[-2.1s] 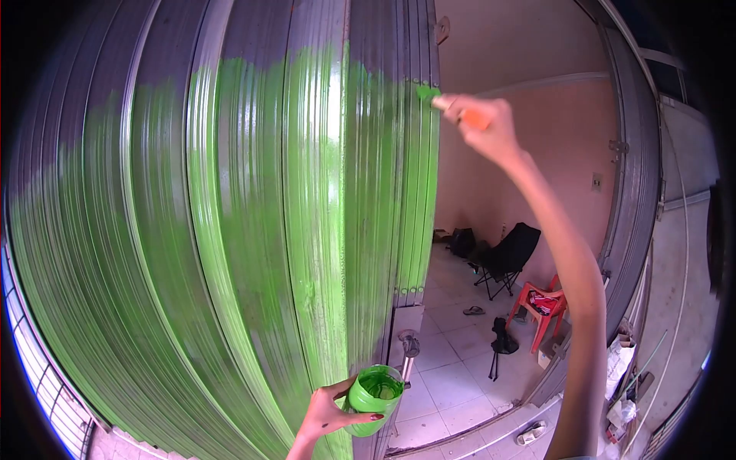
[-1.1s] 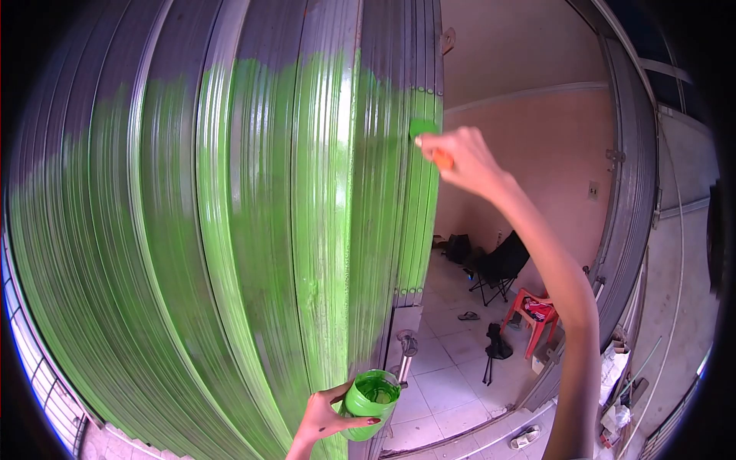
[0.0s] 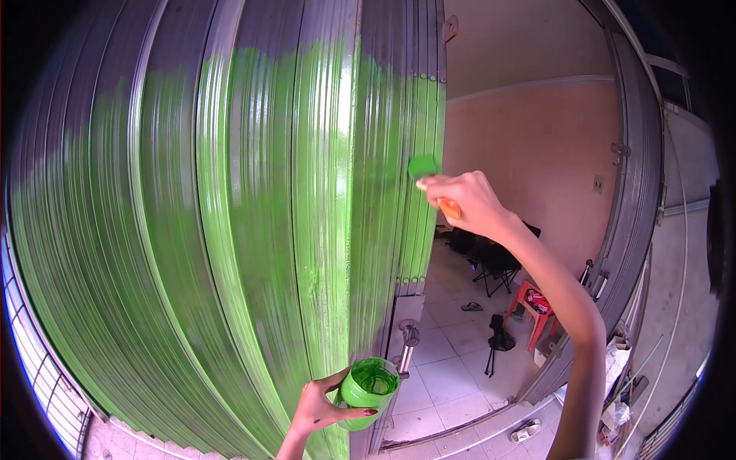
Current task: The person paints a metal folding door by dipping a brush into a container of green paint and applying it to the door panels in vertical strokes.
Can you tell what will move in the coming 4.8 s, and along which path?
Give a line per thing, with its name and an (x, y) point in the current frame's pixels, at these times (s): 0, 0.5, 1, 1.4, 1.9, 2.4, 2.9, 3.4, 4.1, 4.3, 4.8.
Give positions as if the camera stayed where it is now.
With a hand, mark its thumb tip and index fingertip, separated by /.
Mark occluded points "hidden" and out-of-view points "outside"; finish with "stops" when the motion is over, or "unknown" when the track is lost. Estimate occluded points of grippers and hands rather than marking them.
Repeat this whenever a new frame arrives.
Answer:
green plastic paint container: (367, 392) (344, 349) (341, 326) (345, 320) (353, 360) (357, 362) (358, 371) (361, 370) (362, 375) stops
paintbrush with orange-tipped handle: (432, 187) (448, 339) (405, 362) (383, 359) (398, 340) (474, 130) (448, 126) (433, 108) (433, 182) (457, 77) (440, 143)
left hand: (372, 413)/(354, 368) (347, 377)/(327, 319) (332, 353)/(341, 303) (340, 350)/(346, 300) (360, 390)/(340, 335) (364, 385)/(343, 333) (365, 396)/(346, 342) (367, 396)/(347, 342) (367, 402)/(348, 349) stops
right hand: (440, 194)/(439, 196) (454, 353)/(472, 347) (410, 373)/(409, 369) (386, 366)/(380, 360) (403, 332)/(410, 327) (475, 140)/(482, 144) (451, 131)/(453, 133) (442, 112)/(440, 111) (450, 185)/(447, 189) (465, 89)/(459, 89) (446, 156)/(446, 157)

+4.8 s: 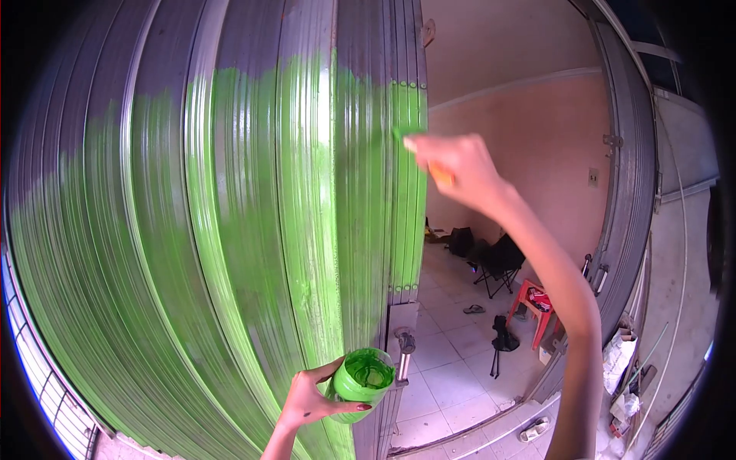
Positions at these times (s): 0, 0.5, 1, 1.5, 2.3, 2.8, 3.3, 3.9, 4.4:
paintbrush with orange-tipped handle: (420, 151) (412, 256) (434, 133) (443, 104) (437, 252) (414, 202) (407, 304) (432, 77) (409, 312)
left hand: (366, 408)/(347, 359) (361, 412)/(343, 361) (358, 412)/(340, 365) (365, 410)/(347, 362) (364, 414)/(348, 365) (368, 416)/(349, 365) (364, 422)/(346, 372) (358, 417)/(340, 369) (363, 421)/(346, 373)
right hand: (426, 162)/(425, 164) (421, 265)/(420, 265) (452, 142)/(442, 142) (457, 115)/(446, 113) (452, 248)/(448, 252) (418, 218)/(417, 219) (420, 310)/(416, 311) (433, 93)/(427, 96) (414, 328)/(415, 328)

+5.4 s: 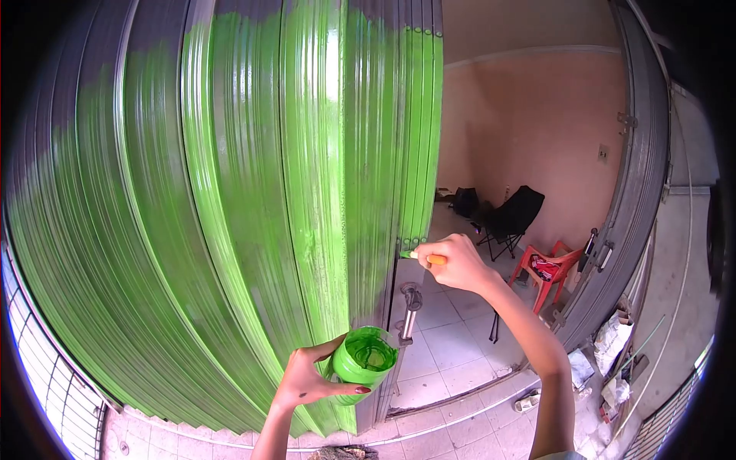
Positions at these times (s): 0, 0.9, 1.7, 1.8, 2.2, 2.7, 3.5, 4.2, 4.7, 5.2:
green plastic paint container: (362, 362) (350, 367) (347, 366) (348, 365) (342, 348) (323, 315) (337, 317) (365, 348) (369, 355) (370, 373)
paintbrush with orange-tipped handle: (422, 256) (430, 244) (427, 266) (431, 257) (451, 255) (403, 353) (378, 348) (423, 329) (425, 344) (423, 376)
left hand: (363, 392)/(345, 336) (355, 396)/(336, 342) (352, 394)/(333, 342) (352, 394)/(333, 343) (351, 378)/(318, 323) (319, 342)/(313, 303) (332, 346)/(327, 296) (373, 375)/(347, 330) (375, 378)/(349, 337) (374, 398)/(357, 352)
right hand: (440, 258)/(434, 259) (440, 251)/(434, 252) (439, 269)/(439, 271) (442, 267)/(441, 270) (453, 270)/(461, 274) (415, 370)/(433, 370) (393, 360)/(385, 353) (434, 329)/(444, 325) (430, 356)/(434, 341) (434, 391)/(421, 377)

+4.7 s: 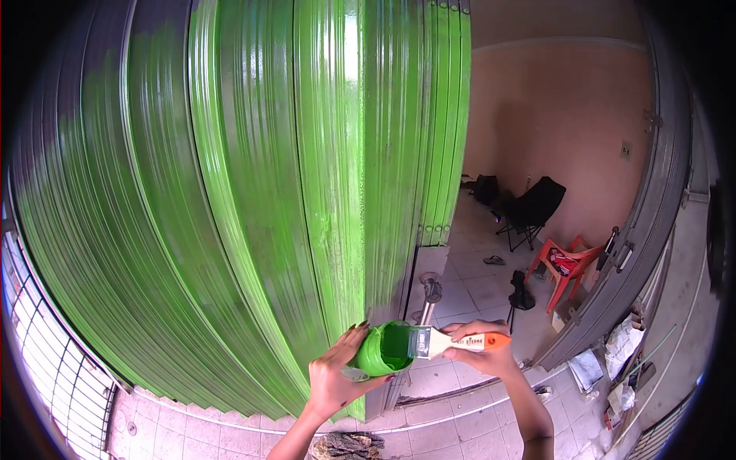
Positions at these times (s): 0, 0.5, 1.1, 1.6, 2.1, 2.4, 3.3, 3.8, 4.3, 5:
green plastic paint container: (382, 350) (382, 369) (392, 364) (383, 347) (368, 358) stops
paintbrush with orange-tipped handle: (443, 342) (438, 378) (449, 386) (456, 275) (447, 257) (449, 258) (444, 243) (462, 234) (460, 221) (454, 250)
left hand: (387, 374)/(362, 329) (384, 397)/(370, 347) (398, 391)/(379, 337) (388, 374)/(361, 326) (376, 385)/(348, 339) (379, 386)/(350, 339) (376, 392)/(348, 342) (377, 392)/(348, 343) (380, 391)/(352, 341) (375, 392)/(346, 342)
right hand: (446, 354)/(452, 339) (448, 393)/(436, 379) (460, 396)/(444, 395) (467, 284)/(458, 282) (457, 258)/(451, 259) (460, 259)/(455, 261) (448, 252)/(443, 251) (456, 233)/(459, 230) (454, 217)/(457, 217) (448, 252)/(454, 255)

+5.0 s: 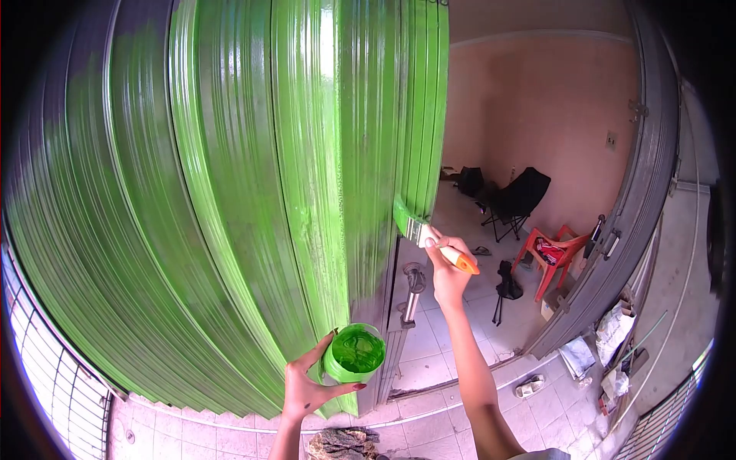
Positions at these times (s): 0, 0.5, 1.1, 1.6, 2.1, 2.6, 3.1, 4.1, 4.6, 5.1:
green plastic paint container: (353, 355) (347, 359) (340, 362) (333, 361) (332, 354) (339, 349) (350, 356) (341, 352) (343, 355) (344, 358)
paintbrush with orange-tipped handle: (435, 239) (426, 223) (411, 251) (409, 195) (409, 124) outside (439, 166) outside (452, 128) (443, 88)
right hand: (428, 241)/(435, 245) (423, 228)/(430, 233) (420, 252)/(420, 256) (422, 199)/(416, 202) (409, 127)/(412, 123) outside (429, 163)/(437, 169) outside (445, 116)/(455, 122) (434, 84)/(440, 89)

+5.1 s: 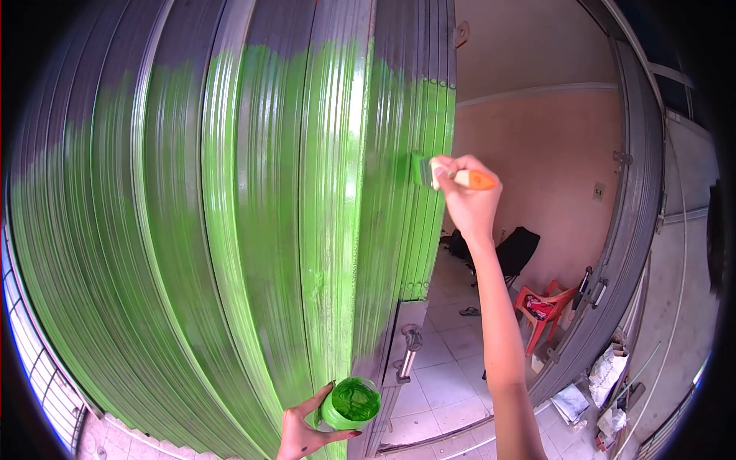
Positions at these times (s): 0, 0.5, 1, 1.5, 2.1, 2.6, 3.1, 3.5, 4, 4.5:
paintbrush with orange-tipped handle: (450, 175) (445, 176) (436, 299) (448, 289) (440, 308) (456, 289) (458, 282) (454, 277) (452, 287) (433, 289)
right hand: (443, 171)/(447, 176) (443, 184)/(443, 186) (447, 302)/(438, 299) (453, 299)/(446, 297) (445, 318)/(448, 321) (467, 296)/(468, 297) (469, 277)/(469, 280) (460, 278)/(463, 280) (462, 283)/(463, 285) (440, 298)/(442, 300)

